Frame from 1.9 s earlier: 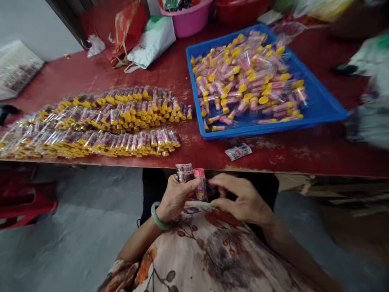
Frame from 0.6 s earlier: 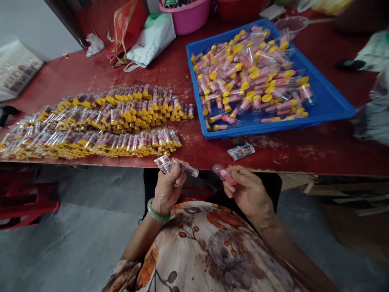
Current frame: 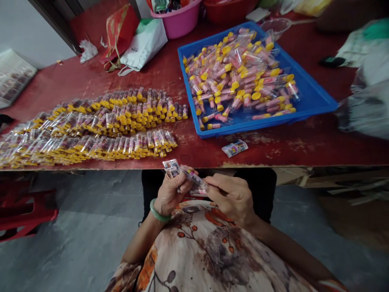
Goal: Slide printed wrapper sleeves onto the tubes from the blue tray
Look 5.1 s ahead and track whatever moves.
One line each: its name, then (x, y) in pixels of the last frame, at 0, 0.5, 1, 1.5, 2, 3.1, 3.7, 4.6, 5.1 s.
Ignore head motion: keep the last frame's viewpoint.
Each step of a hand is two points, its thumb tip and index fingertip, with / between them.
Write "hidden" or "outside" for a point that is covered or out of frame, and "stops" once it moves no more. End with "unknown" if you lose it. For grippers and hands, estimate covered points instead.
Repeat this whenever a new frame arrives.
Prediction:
clear tube with pink cap: (213, 188) (213, 175) (212, 172) (218, 183) (212, 186) (205, 180) (214, 181) (222, 189) (216, 192)
printed wrapper sleeve: (196, 180) (195, 176) (197, 188) (195, 167) (188, 169) (185, 168) (193, 168) (195, 165) (208, 173)
stack of printed wrapper sleeves: (172, 169) (168, 165) (187, 166) (177, 165) (171, 169) (172, 167) (181, 169) (180, 168) (187, 169)
left hand: (185, 173)/(190, 170) (178, 167)/(185, 168) (198, 185)/(194, 182) (196, 167)/(189, 171) (188, 167)/(181, 175) (185, 166)/(181, 174) (198, 172)/(195, 181) (195, 168)/(197, 178) (207, 174)/(201, 182)
right hand: (206, 184)/(200, 187) (212, 184)/(204, 177) (215, 182)/(203, 179) (226, 184)/(222, 176) (216, 188)/(215, 184) (206, 187)/(210, 181) (213, 190)/(222, 185) (230, 181)/(225, 179) (216, 179)/(216, 184)

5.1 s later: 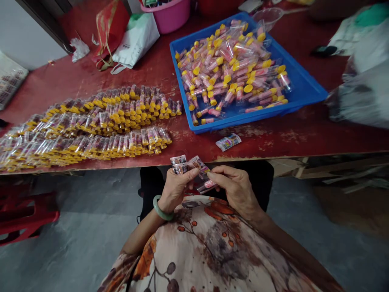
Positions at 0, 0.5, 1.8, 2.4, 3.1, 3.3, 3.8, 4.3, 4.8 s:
clear tube with pink cap: (208, 186) (223, 177) (217, 180) (201, 179) (204, 178) (202, 177) stops
stack of printed wrapper sleeves: (179, 165) (175, 162) (176, 167) (178, 167) (185, 172) stops
left hand: (199, 168)/(194, 176) (191, 161)/(186, 168) (191, 163)/(187, 170) (193, 168)/(190, 178) (203, 179)/(199, 185) stops
right hand: (208, 173)/(208, 178) (228, 178)/(228, 174) (218, 185)/(224, 179) (204, 193)/(203, 180) (206, 189)/(207, 174) (211, 186)/(208, 175) (212, 185)/(206, 178) (212, 185)/(207, 180) (211, 188)/(209, 181)

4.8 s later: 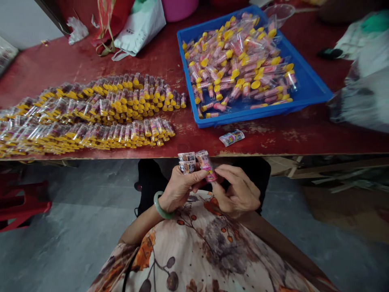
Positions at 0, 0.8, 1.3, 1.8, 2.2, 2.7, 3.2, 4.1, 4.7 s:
clear tube with pink cap: (207, 168) (207, 168) (202, 163) (156, 140) (140, 132) (141, 129) stops
printed wrapper sleeve: (205, 165) (206, 166) (202, 164) (157, 140) (140, 132) (141, 128) stops
stack of printed wrapper sleeves: (187, 162) (188, 163) (185, 167) (144, 163) (144, 165) (152, 158) (162, 150) (172, 157) (174, 173)
clear tube with pink cap: (221, 108) (221, 108) (221, 108) (221, 108) (221, 108) (220, 107) (197, 142) (193, 170) (188, 197)
left hand: (209, 171)/(203, 173) (210, 173)/(205, 176) (204, 179)/(203, 172) (153, 159)/(162, 162) (148, 161)/(154, 160) (161, 159)/(166, 157) (174, 147)/(179, 150) (182, 156)/(184, 162) (182, 172)/(185, 177)
right hand: (216, 180)/(216, 172) (217, 181)/(215, 174) (199, 170)/(203, 152) (153, 134)/(158, 124) (134, 123)/(142, 119) (218, 105)/(219, 104) (192, 142)/(192, 129) (185, 174)/(189, 168) (183, 184)/(181, 184)

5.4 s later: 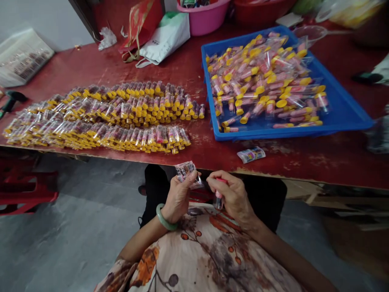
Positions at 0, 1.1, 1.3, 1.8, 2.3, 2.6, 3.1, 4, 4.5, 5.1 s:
stack of printed wrapper sleeves: (185, 170) (187, 172) (193, 173) (191, 170) (199, 169) (195, 169) (194, 169) (184, 168) (186, 170) (183, 170)
clear tube with pink cap: (219, 195) (225, 191) (233, 194) (245, 196) (237, 188) (240, 190) (239, 192) (241, 189) (237, 189) (220, 188)
printed wrapper sleeve: (196, 182) (199, 175) (205, 179) (218, 184) (212, 179) (213, 180) (211, 180) (204, 172) stops
left hand: (197, 172)/(198, 175) (206, 180)/(202, 176) (213, 184)/(207, 178) (207, 175)/(204, 172) (218, 177)/(215, 172) (219, 181)/(213, 171) (219, 181)/(214, 172) (208, 172)/(202, 164) (206, 170)/(199, 168) (204, 171)/(198, 167)
right hand: (209, 180)/(209, 182) (206, 180)/(207, 183) (211, 181)/(211, 185) (226, 180)/(227, 185) (217, 177)/(218, 180) (219, 176)/(219, 181) (218, 179)/(219, 183) (239, 177)/(231, 175) (225, 189)/(233, 181) (210, 187)/(219, 184)

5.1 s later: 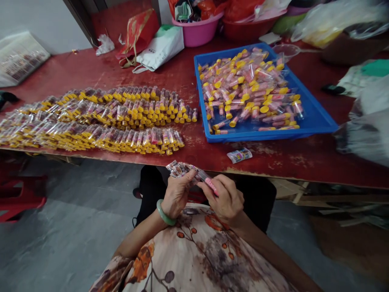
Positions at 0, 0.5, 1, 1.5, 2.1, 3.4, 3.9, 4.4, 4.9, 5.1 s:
stack of printed wrapper sleeves: (176, 170) (176, 169) (178, 169) (180, 169) (190, 173) (187, 175) (158, 169) (151, 169) (177, 161) (190, 163)
clear tube with pink cap: (209, 184) (218, 181) (213, 185) (208, 186) (209, 182) (205, 180) (184, 153) (176, 107) (180, 105) (180, 105)
printed wrapper sleeve: (196, 173) (193, 171) (198, 172) (198, 170) (208, 178) (204, 178) (184, 151) (176, 106) (180, 103) (180, 103)
left hand: (196, 170)/(191, 167) (193, 167)/(188, 167) (197, 171)/(193, 166) (198, 172)/(195, 167) (210, 184)/(206, 176) (212, 187)/(207, 181) (172, 171)/(176, 169) (162, 169)/(165, 166) (193, 164)/(192, 164) (207, 168)/(203, 165)
right hand: (201, 185)/(209, 181) (212, 180)/(218, 180) (205, 185)/(210, 183) (208, 204)/(206, 179) (212, 193)/(215, 185) (217, 191)/(213, 184) (184, 148)/(187, 138) (174, 100)/(177, 97) (204, 168)/(206, 170) (204, 175)/(208, 172)

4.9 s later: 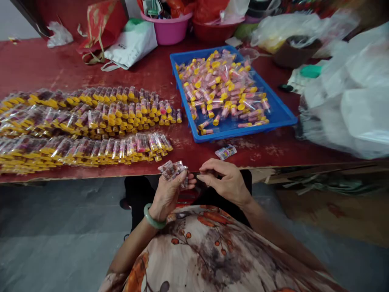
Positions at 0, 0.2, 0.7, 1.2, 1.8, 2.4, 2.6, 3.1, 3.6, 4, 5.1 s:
stack of printed wrapper sleeves: (171, 170) (185, 170) (192, 169) (184, 164) (173, 164) (170, 163) (170, 165) (169, 167) (180, 168) stops
pink tube with yellow cap: (207, 131) (207, 131) (207, 131) (207, 131) (208, 129) (215, 173) (213, 177) (202, 180) (202, 175) (205, 176) (202, 174)
printed wrapper sleeve: hidden (199, 175) (206, 176) (205, 174) (192, 170) (189, 164) (188, 166) (188, 168) (199, 170) (203, 171) (199, 170)
left hand: (189, 172)/(186, 171) (204, 175)/(199, 170) (212, 174)/(208, 172) (200, 167)/(197, 162) (194, 166)/(187, 161) (186, 160)/(183, 160) (187, 161)/(184, 162) (188, 166)/(184, 165) (200, 172)/(193, 169) (205, 175)/(199, 170) (205, 174)/(198, 174)
right hand: (202, 175)/(203, 176) (202, 181)/(205, 178) (211, 171)/(212, 174) (208, 167)/(211, 170) (212, 132)/(208, 128) (211, 179)/(217, 170) (207, 181)/(216, 174) (197, 186)/(203, 178) (210, 184)/(208, 178) (213, 186)/(210, 186) (203, 188)/(205, 173)

